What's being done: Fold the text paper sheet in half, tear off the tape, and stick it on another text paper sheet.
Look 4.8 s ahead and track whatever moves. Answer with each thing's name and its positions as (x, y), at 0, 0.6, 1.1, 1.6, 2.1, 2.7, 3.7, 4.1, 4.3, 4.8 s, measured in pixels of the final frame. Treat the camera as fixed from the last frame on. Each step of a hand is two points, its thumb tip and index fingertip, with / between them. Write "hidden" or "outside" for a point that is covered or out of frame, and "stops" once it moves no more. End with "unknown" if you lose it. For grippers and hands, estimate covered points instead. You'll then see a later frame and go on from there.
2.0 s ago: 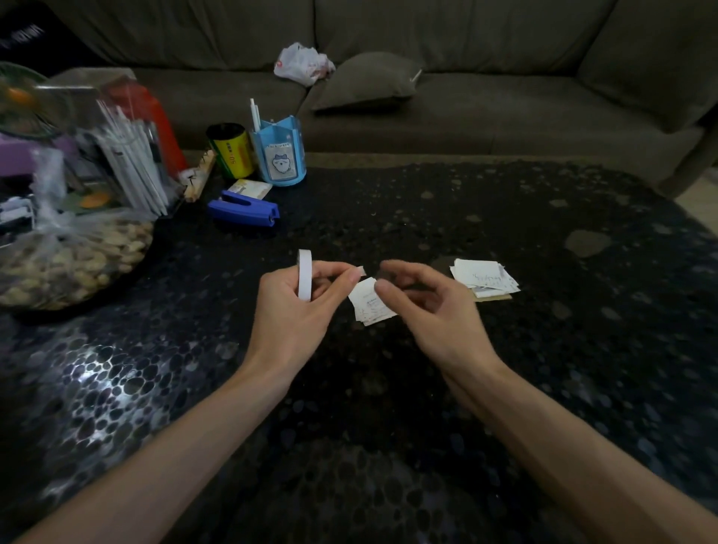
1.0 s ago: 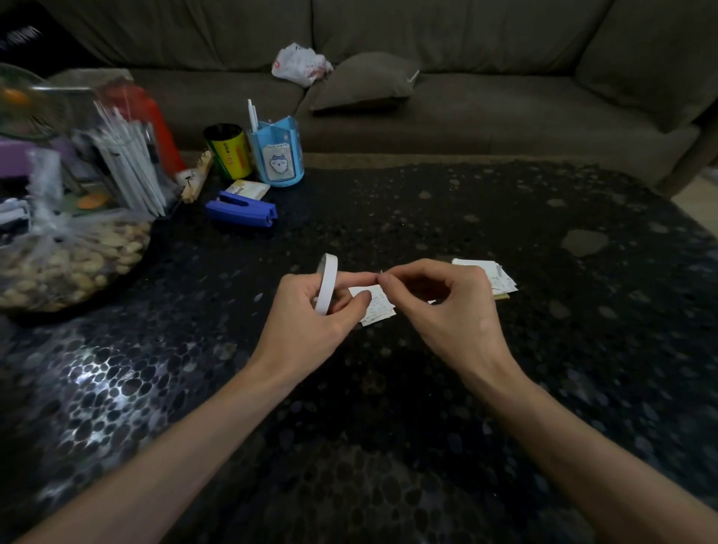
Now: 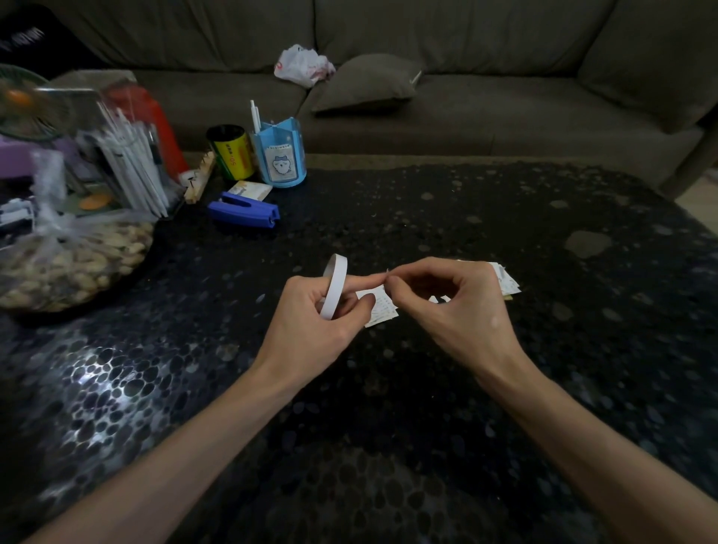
white tape roll: (333, 286) (336, 287) (330, 283) (324, 292) (314, 289) (301, 286) (274, 280) (299, 289) (306, 294) (317, 302)
small printed paper slip: (381, 307) (381, 307) (381, 307) (381, 307) (381, 307) (366, 298) (337, 282) (364, 314) (383, 345) (385, 357)
small piece of double-sided tape: (388, 273) (389, 272) (392, 272) (377, 281) (365, 282) (349, 279) hidden hidden hidden hidden
tiny white tape backing scrap: hidden hidden (394, 272) (419, 295) (429, 311) hidden hidden hidden hidden hidden
left hand: (369, 297)/(388, 273) (370, 298)/(386, 272) (373, 291)/(388, 273) (361, 303)/(378, 285) (350, 300)/(366, 284) (337, 292)/(350, 277) (321, 274)/(306, 248) (355, 298)/(333, 258) (354, 296)/(350, 272) (365, 304)/(366, 304)
right hand: (395, 284)/(387, 276) (395, 284)/(389, 277) (401, 279)/(397, 279) (428, 292)/(426, 296) (447, 298)/(437, 292) (364, 309)/(369, 291) (340, 287)/(345, 268) (374, 301)/(376, 286) (385, 326)/(390, 322) (387, 340)/(390, 336)

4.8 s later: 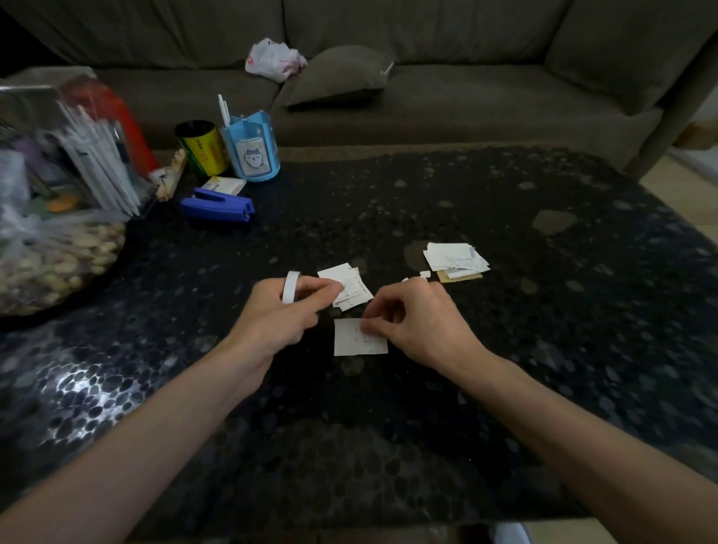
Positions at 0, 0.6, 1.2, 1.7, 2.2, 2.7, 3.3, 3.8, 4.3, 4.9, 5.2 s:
white tape roll: (291, 287) (300, 290) (299, 290) (301, 292) (299, 294) (297, 300) (303, 305) (307, 306) (309, 307) (317, 311) (315, 311)
small piece of double-sided tape: hidden (351, 292) (350, 290) (352, 294) (354, 301) (348, 309) (356, 315) hidden hidden hidden hidden
left hand: (338, 287)/(339, 287) (347, 292)/(355, 300) (345, 292)/(353, 298) (346, 294)/(355, 300) (342, 298)/(349, 301) (332, 313)/(345, 307) (335, 327)/(338, 295) (345, 337)/(347, 308) (349, 344)/(345, 320) (350, 344)/(357, 330) (350, 345)/(354, 332)
right hand: (362, 322)/(365, 318) (361, 303)/(346, 279) (360, 299)/(354, 292) (357, 293)/(356, 294) (359, 295)/(359, 300) (358, 304)/(356, 303) (368, 309)/(363, 308) (366, 321)/(355, 327) stops

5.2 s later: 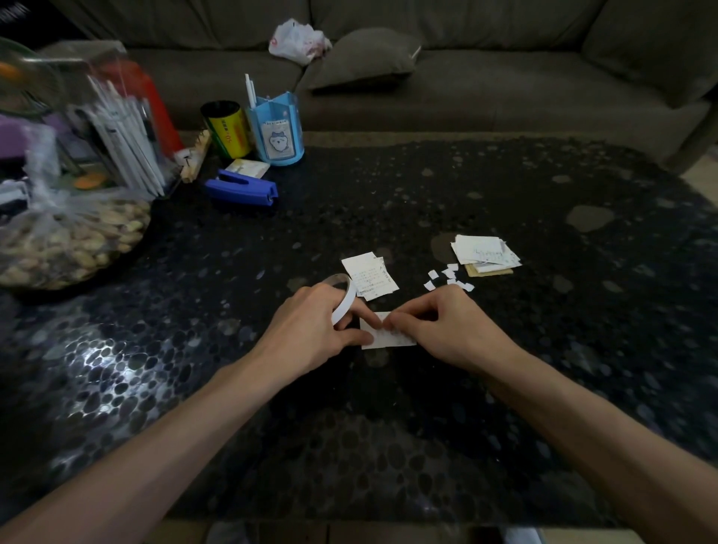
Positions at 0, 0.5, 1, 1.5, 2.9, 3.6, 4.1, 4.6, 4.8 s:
right hand: (389, 312)/(379, 317) (391, 312)/(381, 317) (390, 313)/(381, 319) (393, 312)/(387, 316) (388, 315)/(382, 321) (392, 315)/(384, 323) (391, 314)/(383, 321) (399, 315)/(389, 325) (401, 314)/(394, 323)

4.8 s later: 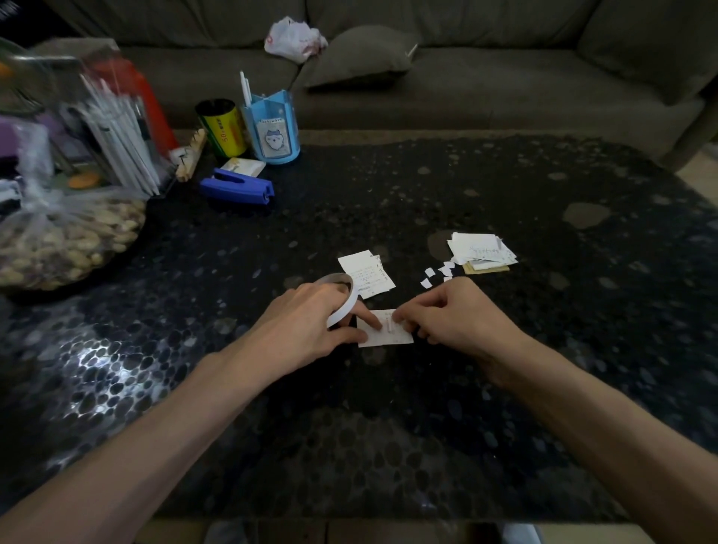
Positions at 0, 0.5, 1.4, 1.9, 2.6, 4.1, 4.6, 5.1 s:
white tape roll: (339, 298) (338, 299) (320, 286) (291, 266) (304, 273) (321, 287) stops
small printed paper slip: (367, 274) (367, 274) (367, 274) (354, 268) (370, 292) (382, 327) stops
left hand: (368, 334)/(383, 321) (369, 333)/(383, 319) (368, 333)/(359, 305) (336, 263)/(332, 261) (354, 289)/(348, 288) (362, 321)/(360, 308) (369, 329)/(362, 313) (369, 328)/(362, 309)
right hand: (398, 311)/(391, 320) (378, 312)/(394, 313) (376, 273)/(379, 258) (360, 273)/(361, 259) (384, 277)/(386, 283) (393, 310)/(398, 296) (390, 314)/(399, 295) (380, 312)/(401, 283)

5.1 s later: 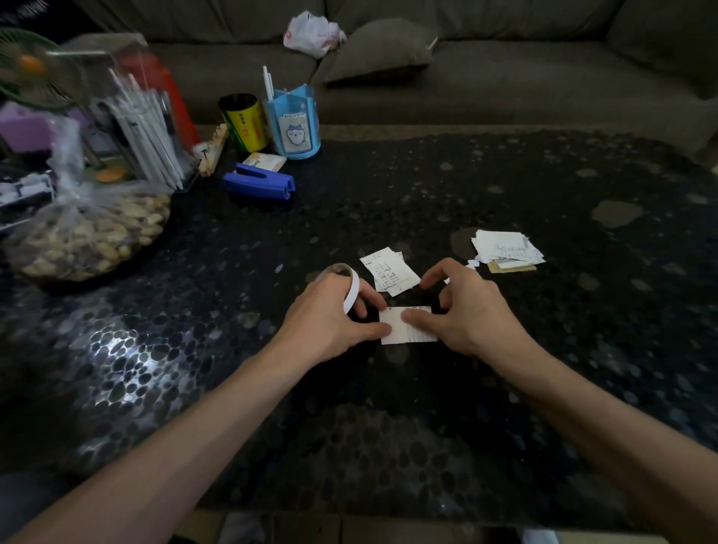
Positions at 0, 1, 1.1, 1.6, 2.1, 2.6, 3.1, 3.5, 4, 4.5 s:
white tape roll: (347, 287) (355, 278) (353, 275) (352, 275) (353, 270) (351, 271) (348, 273) (346, 270) (382, 249) (382, 255)
small printed paper slip: (405, 325) (404, 309) (405, 301) (409, 291) (405, 286) (405, 279) (407, 285) (423, 272) (497, 240) (514, 242)
left hand: (392, 326)/(386, 306) (402, 294)/(403, 289) (400, 287)/(403, 292) (405, 283)/(409, 279) (402, 277)/(409, 270) (401, 275)/(405, 270) (400, 278)/(402, 280) (386, 271)/(392, 276) (409, 272)/(431, 291) (410, 275)/(428, 263)
right hand: (404, 310)/(425, 281) (409, 296)/(408, 295) (410, 289)/(407, 294) (414, 280)/(407, 285) (414, 280)/(406, 277) (412, 283)/(405, 273) (413, 279)/(406, 281) (444, 267)/(438, 259) (521, 234)/(537, 223) (398, 248)/(389, 227)

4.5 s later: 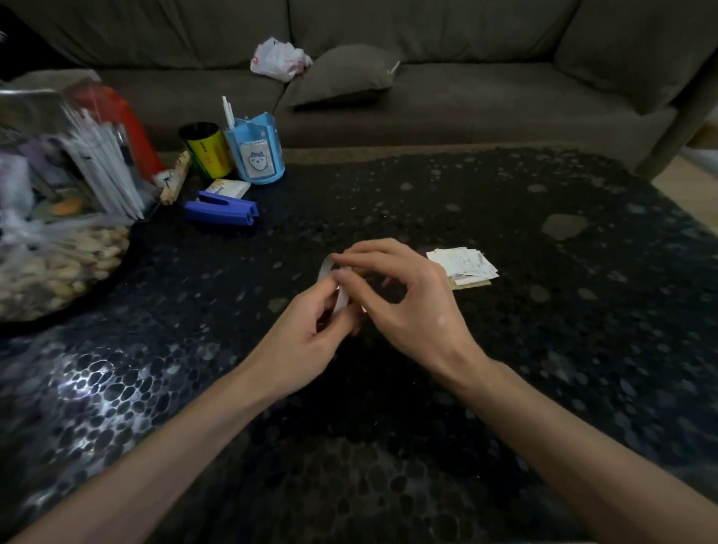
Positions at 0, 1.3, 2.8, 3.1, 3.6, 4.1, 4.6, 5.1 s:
white tape roll: (333, 283) (324, 279) (358, 295) (342, 325) (292, 270) (264, 264) (285, 276) (304, 282)
small piece of double-sided tape: hidden hidden (350, 243) (334, 260) (352, 273) (328, 269) (339, 265) (356, 266)
left hand: (362, 300)/(378, 287) (337, 281)/(348, 295) (360, 293)/(372, 324) (362, 298)/(380, 329) (341, 276)/(345, 267) (323, 267)/(324, 263) (320, 267)/(336, 265) (339, 284)/(353, 266)
right hand: (347, 275)/(339, 255) (355, 276)/(351, 265) (366, 282)/(355, 244) (352, 300)/(343, 259) (368, 305)/(352, 278) (346, 307)/(326, 266) (360, 268)/(359, 266) (359, 273)/(358, 265)

